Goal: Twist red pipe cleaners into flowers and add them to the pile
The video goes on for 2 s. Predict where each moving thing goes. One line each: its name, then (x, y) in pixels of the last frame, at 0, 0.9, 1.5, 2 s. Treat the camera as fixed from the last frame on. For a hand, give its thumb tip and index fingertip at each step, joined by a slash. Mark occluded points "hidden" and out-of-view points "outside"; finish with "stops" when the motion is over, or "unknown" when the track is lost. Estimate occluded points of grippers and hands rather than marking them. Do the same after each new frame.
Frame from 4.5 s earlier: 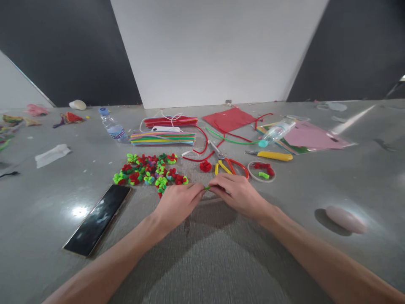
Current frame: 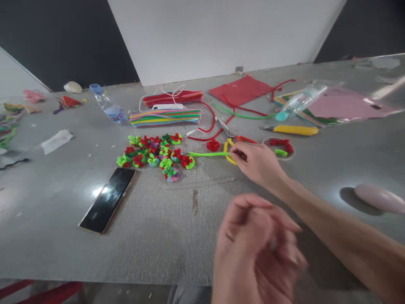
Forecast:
bright green pipe cleaner: (209, 155) (213, 154) (209, 138) (203, 153)
left hand: (261, 213)/(254, 208) (227, 167)/(211, 164) (181, 140)/(178, 138) (182, 143)/(183, 147)
right hand: (232, 154)/(232, 157) (234, 153)/(233, 157) (240, 143)/(239, 148) (228, 157)/(225, 161)

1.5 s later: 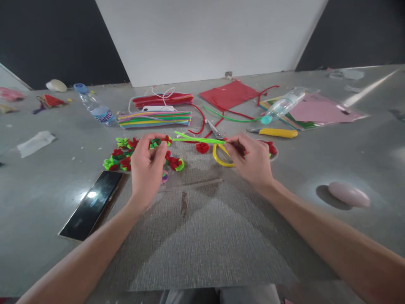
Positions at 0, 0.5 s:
bright green pipe cleaner: (197, 140) (191, 156)
left hand: (169, 143)/(167, 141) (170, 145)/(171, 149)
right hand: (227, 145)/(226, 150) (215, 159)/(213, 162)

